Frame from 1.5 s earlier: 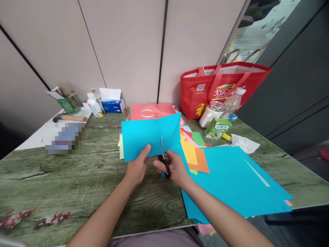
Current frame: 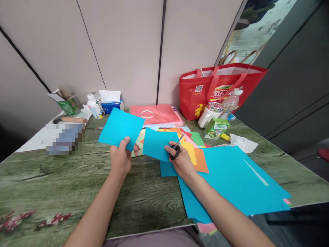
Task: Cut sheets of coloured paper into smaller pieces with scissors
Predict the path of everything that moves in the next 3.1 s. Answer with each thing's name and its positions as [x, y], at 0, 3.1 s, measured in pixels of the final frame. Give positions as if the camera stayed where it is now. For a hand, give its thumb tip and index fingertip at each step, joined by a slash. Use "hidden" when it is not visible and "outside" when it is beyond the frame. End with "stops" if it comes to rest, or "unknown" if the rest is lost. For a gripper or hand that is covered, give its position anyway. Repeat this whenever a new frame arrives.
blue paper sheet: [168, 167] [138, 147]

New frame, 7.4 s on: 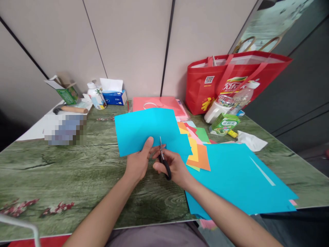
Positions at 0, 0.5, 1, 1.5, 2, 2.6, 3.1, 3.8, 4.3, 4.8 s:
blue paper sheet: hidden hidden [147, 132] [151, 132] [151, 132] [151, 132] [152, 132] [152, 132] [159, 134] [161, 133]
right hand: [153, 164]/[156, 161] [153, 164]/[156, 161] [152, 165]/[156, 157] [152, 166]/[161, 156] [153, 164]/[161, 157] [152, 162]/[160, 156] [152, 163]/[160, 155] [153, 162]/[160, 156] [153, 161]/[160, 165] [153, 161]/[164, 166]

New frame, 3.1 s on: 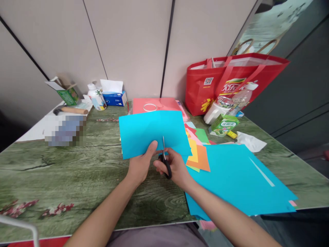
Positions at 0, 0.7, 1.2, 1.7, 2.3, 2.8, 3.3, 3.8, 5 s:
black-handled scissors: [165, 159] [165, 159] [167, 159] [168, 158] [168, 158] [168, 157] [170, 157] [170, 157] [182, 142]
blue paper sheet: [152, 133] [152, 133] [159, 134] [161, 134] [161, 134] [162, 134] [165, 136] [165, 136] hidden
left hand: [157, 141]/[154, 138] [158, 141]/[153, 138] [158, 144]/[151, 137] [159, 145]/[153, 139] [158, 144]/[153, 138] [159, 145]/[154, 139] [161, 147]/[157, 143] [160, 147]/[158, 146] [152, 147]/[159, 145]
right hand: [152, 163]/[160, 156] [153, 162]/[160, 156] [153, 162]/[160, 166] [153, 161]/[164, 167] [153, 160]/[161, 160] [153, 159]/[160, 165] [154, 158]/[163, 166] [154, 157]/[164, 168] [176, 136]/[172, 140]

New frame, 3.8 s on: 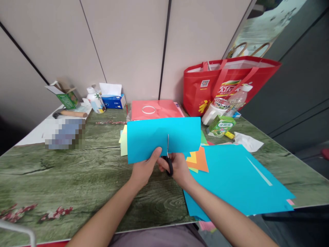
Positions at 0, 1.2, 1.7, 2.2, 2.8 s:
black-handled scissors: [168, 158] [180, 143] [183, 144] [179, 147] [161, 162]
blue paper sheet: hidden [156, 172] [155, 140] [152, 131] [139, 129]
left hand: [158, 148]/[156, 147] [151, 148]/[157, 147] [162, 156]/[159, 143] [150, 140]/[145, 131] [144, 136]/[140, 130]
right hand: [153, 159]/[162, 169] [173, 138]/[170, 142] [174, 138]/[178, 139] [169, 143]/[170, 143] [153, 171]/[150, 159]

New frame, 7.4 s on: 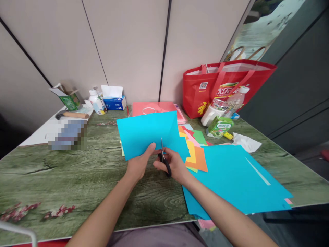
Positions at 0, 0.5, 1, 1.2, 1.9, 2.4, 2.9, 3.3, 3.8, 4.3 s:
blue paper sheet: [149, 134] [150, 134] [151, 133] [153, 136] [154, 135] [153, 135] [154, 135] [154, 135] [157, 135] [158, 135]
left hand: [155, 143]/[150, 135] [156, 145]/[152, 141] [155, 144]/[152, 142] [155, 145]/[148, 136] [156, 145]/[149, 137] [157, 145]/[150, 138] [157, 145]/[152, 137] [157, 146]/[150, 136] [157, 145]/[152, 138] [158, 145]/[154, 137]
right hand: [154, 165]/[156, 156] [153, 164]/[156, 156] [153, 163]/[157, 157] [153, 165]/[159, 156] [153, 161]/[161, 155] [154, 161]/[161, 155] [154, 161]/[163, 156] [154, 160]/[166, 156] [154, 160]/[166, 156] [154, 160]/[163, 162]

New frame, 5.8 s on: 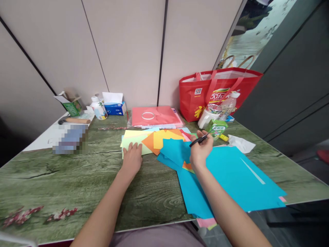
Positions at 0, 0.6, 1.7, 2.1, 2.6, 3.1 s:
black-handled scissors: hidden [170, 147] [171, 155] [167, 155] [170, 150] [189, 140]
pale green paper sheet: [136, 143] [128, 136] [149, 137] [141, 139] [145, 142] [165, 151]
left hand: [137, 156]/[143, 147] [123, 141]/[128, 137] [152, 145]/[134, 133] [153, 144]/[143, 132] [154, 146]/[147, 134] [157, 150]/[142, 130]

